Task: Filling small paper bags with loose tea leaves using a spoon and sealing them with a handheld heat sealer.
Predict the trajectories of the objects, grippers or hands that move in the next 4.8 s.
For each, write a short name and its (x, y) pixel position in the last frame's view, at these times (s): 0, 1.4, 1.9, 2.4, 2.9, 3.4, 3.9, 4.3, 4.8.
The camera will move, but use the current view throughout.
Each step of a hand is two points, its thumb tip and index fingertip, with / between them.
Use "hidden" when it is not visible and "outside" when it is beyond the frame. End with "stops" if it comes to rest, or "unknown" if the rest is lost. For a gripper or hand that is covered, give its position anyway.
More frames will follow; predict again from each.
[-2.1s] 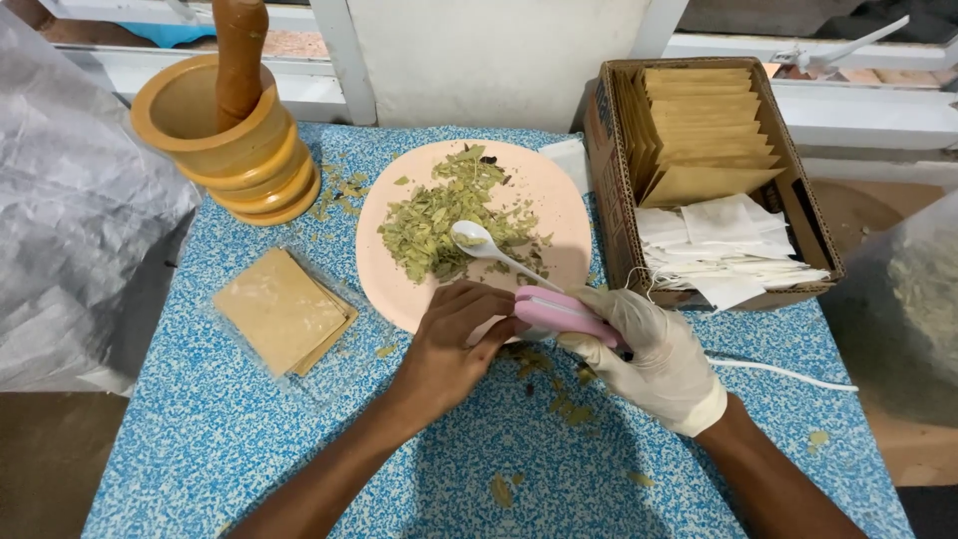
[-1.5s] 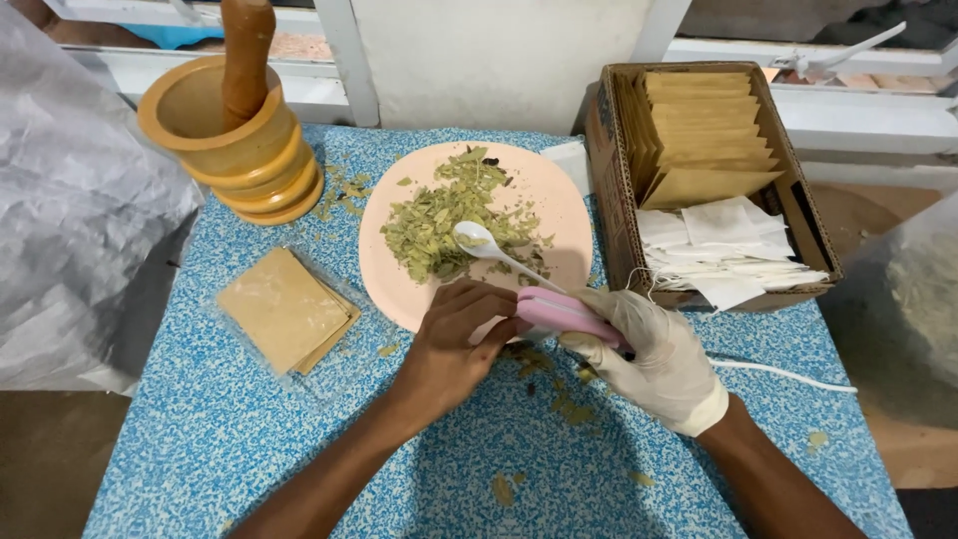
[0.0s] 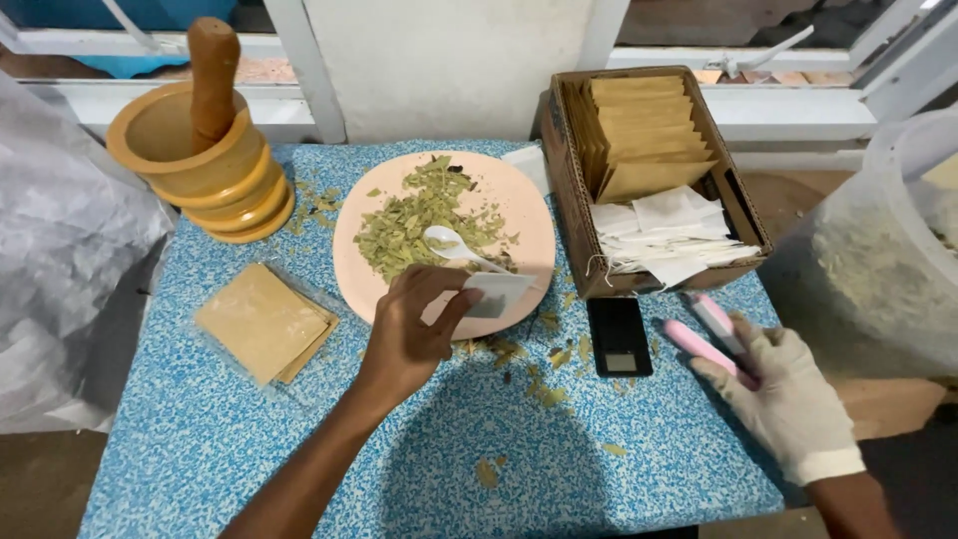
white filled tea bag: (494, 295) (500, 291) (496, 293) (487, 308) (476, 304) (388, 241) (339, 226) stops
left hand: (472, 300)/(470, 282) (479, 292)/(475, 285) (494, 315)/(467, 257) (503, 332)/(497, 314) (486, 319)/(487, 313) (399, 252)/(397, 245) (350, 231)/(351, 230) stops
right hand: (703, 369)/(721, 308) (488, 291)/(488, 286) (499, 304)/(493, 289) (477, 311)/(467, 288) (490, 305)/(480, 303) (421, 337)/(416, 327) (350, 365)/(350, 371) (326, 369)/(335, 374) (354, 352)/(345, 342)

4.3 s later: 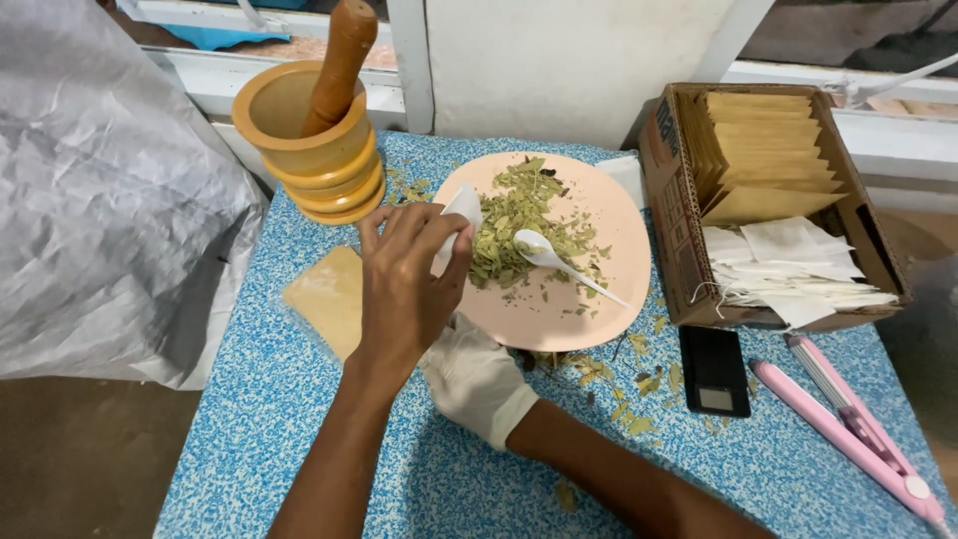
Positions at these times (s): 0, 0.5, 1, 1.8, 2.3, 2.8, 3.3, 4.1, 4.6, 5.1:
white filled tea bag: (457, 225) (459, 221) (508, 256) (568, 312) (566, 314) (561, 310) (578, 318) (586, 331) (590, 339) (559, 300)
brown paper envelope: hidden (431, 340) (545, 342) (604, 367) (593, 371) (600, 373) (603, 383) (599, 389) (604, 390) (660, 355)
left hand: (466, 230)/(469, 232) (467, 228)/(468, 229) (521, 270)/(517, 266) (582, 327)/(584, 318) (581, 334)/(578, 327) (585, 330)/(572, 325) (594, 336)/(591, 333) (596, 345)/(592, 345) (601, 356)/(599, 355) (571, 312)/(573, 307)
right hand: (409, 364)/(417, 370) (441, 352)/(433, 340) (621, 343)/(613, 328) (625, 334)/(615, 311) (615, 347)/(612, 327) (622, 339)/(617, 325) (618, 341)/(612, 327) (632, 336)/(605, 329) (628, 363)/(615, 349) (697, 328)/(696, 350)

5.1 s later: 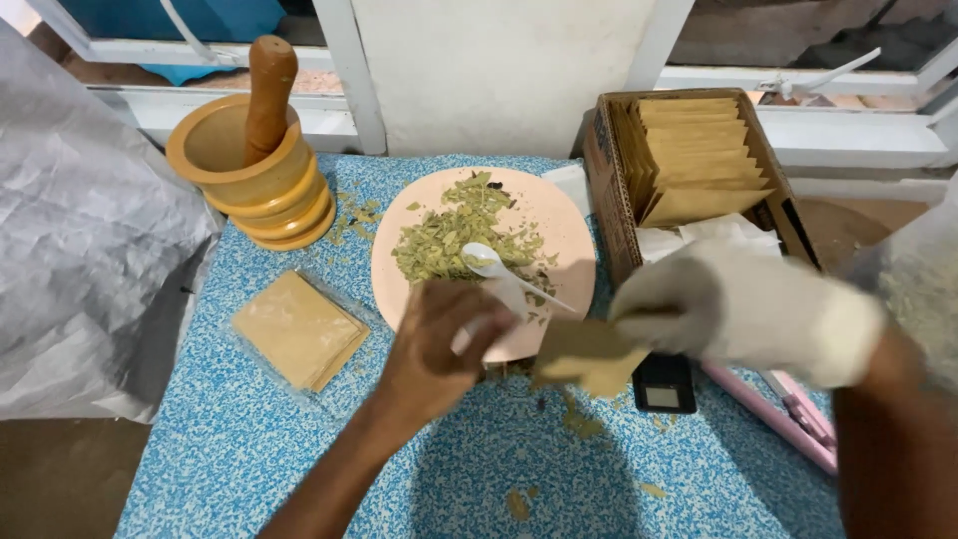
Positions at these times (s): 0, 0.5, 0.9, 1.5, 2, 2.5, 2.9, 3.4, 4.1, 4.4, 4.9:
white filled tea bag: (489, 310) (483, 308) (485, 336) (485, 344) (488, 354) (488, 355) (488, 355) (489, 355) (486, 317) (445, 275) (434, 304)
brown paper envelope: (588, 356) (517, 268) (509, 293) (518, 301) (516, 302) (499, 300) (492, 300) (500, 301) (530, 259) (540, 271) (531, 284)
left hand: (503, 320)/(503, 315) (506, 321)/(496, 319) (538, 335)/(504, 325) (530, 328)/(521, 326) (522, 334)/(519, 330) (521, 332)/(515, 331) (519, 333)/(516, 329) (518, 336)/(513, 326) (501, 317)/(491, 323) (479, 288)/(459, 281) (465, 287)/(466, 295)
right hand: (619, 328)/(624, 349) (576, 307)/(568, 305) (546, 339)/(536, 313) (544, 335)/(532, 307) (552, 328)/(543, 309) (548, 317)/(538, 317) (541, 338)/(532, 318) (534, 338)/(531, 318) (594, 297)/(579, 289) (599, 294)/(598, 285) (583, 286)/(593, 274)

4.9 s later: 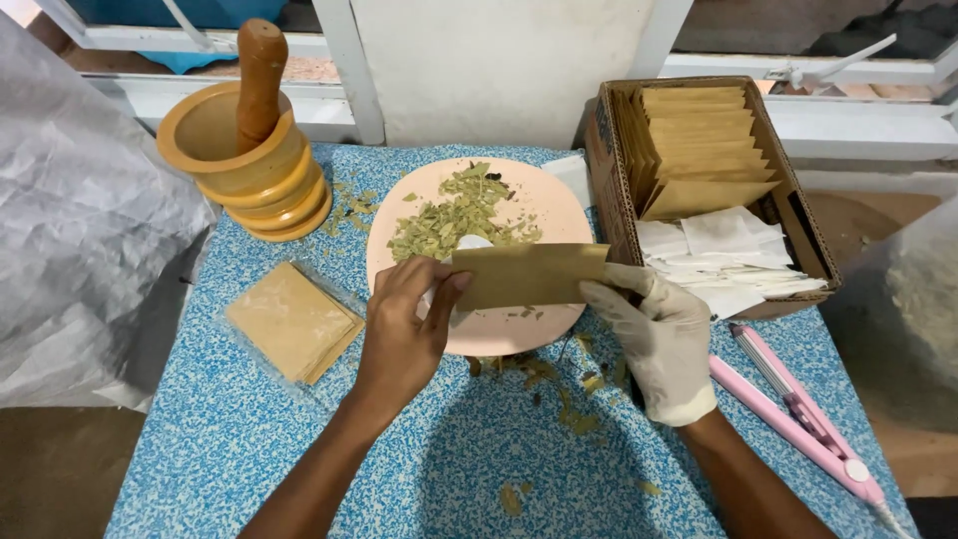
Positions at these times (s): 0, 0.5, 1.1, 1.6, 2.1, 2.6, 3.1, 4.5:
white filled tea bag: (430, 296) (427, 285) (448, 259) (457, 263) stops
brown paper envelope: (528, 277) (522, 278) (528, 280) (530, 288) (529, 286) (530, 297) (533, 303) (527, 307)
right hand: (582, 280)/(592, 267) (581, 284)/(594, 269) (584, 295)/(596, 271) (579, 293)/(579, 279) (580, 299)/(576, 278) (581, 296)/(575, 287) (598, 288)/(590, 285) (599, 352)/(571, 315)

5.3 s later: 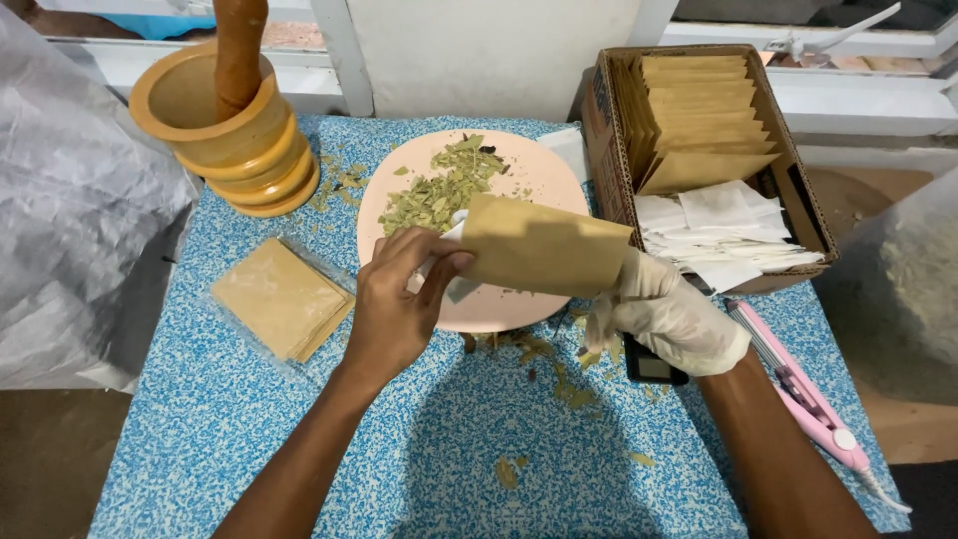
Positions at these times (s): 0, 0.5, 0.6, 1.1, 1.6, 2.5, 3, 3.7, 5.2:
white filled tea bag: (443, 243) (453, 246) (453, 245) (451, 237) (444, 235) (455, 227) (457, 226) (453, 228) (443, 228)
brown paper envelope: (543, 247) (546, 255) (546, 256) (541, 265) (536, 260) (529, 268) (526, 267) (524, 267) (535, 250)
left hand: (467, 257)/(467, 258) (468, 260)/(471, 262) (472, 262)/(472, 264) (463, 254)/(467, 254) (458, 252)/(463, 252) stops
right hand: (610, 327)/(582, 276) (605, 333)/(576, 284) (605, 331)/(575, 285) (600, 328)/(569, 304) (586, 334)/(579, 328) (584, 336)/(574, 319) (580, 333)/(578, 320) (575, 334)/(584, 327) (569, 328)/(598, 339)

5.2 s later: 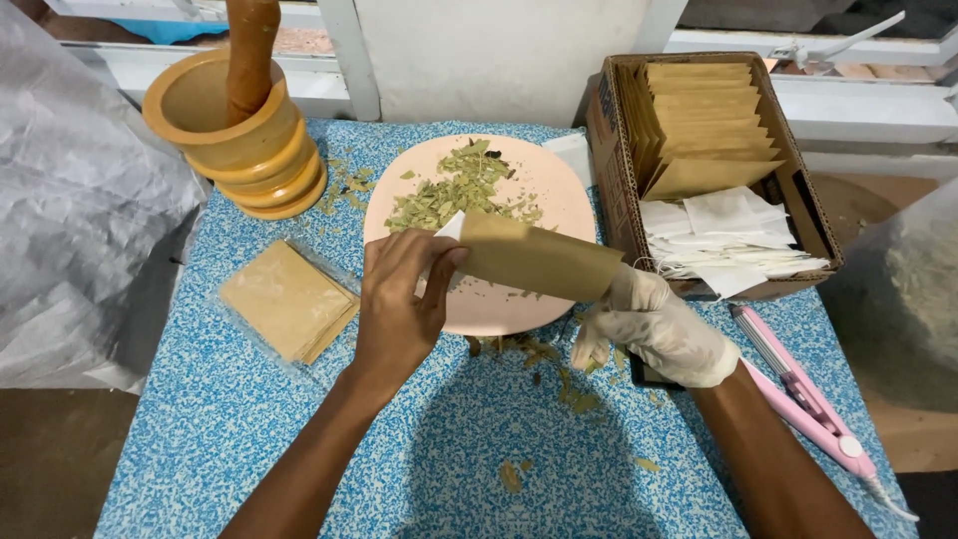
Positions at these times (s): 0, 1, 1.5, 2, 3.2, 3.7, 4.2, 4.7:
white filled tea bag: (448, 234) (449, 235) (451, 236) (459, 234) (459, 235) (462, 236) (454, 233) (480, 236)
brown paper envelope: (539, 256) (544, 247) (546, 250) (533, 274) (531, 279) (531, 281) (533, 272) (520, 308)
left hand: (461, 251)/(462, 249) (461, 254)/(460, 250) (462, 256)/(463, 253) (459, 255)/(464, 253) (458, 252)/(461, 255) (455, 251)/(463, 252) (459, 256)/(460, 254) (494, 291)/(482, 242)
right hand: (572, 333)/(601, 345) (591, 343)/(595, 329) (595, 330)/(580, 317) (590, 325)/(583, 339) (597, 326)/(587, 331) (599, 324)/(590, 331) (599, 320)/(590, 329) (599, 331)/(555, 315)

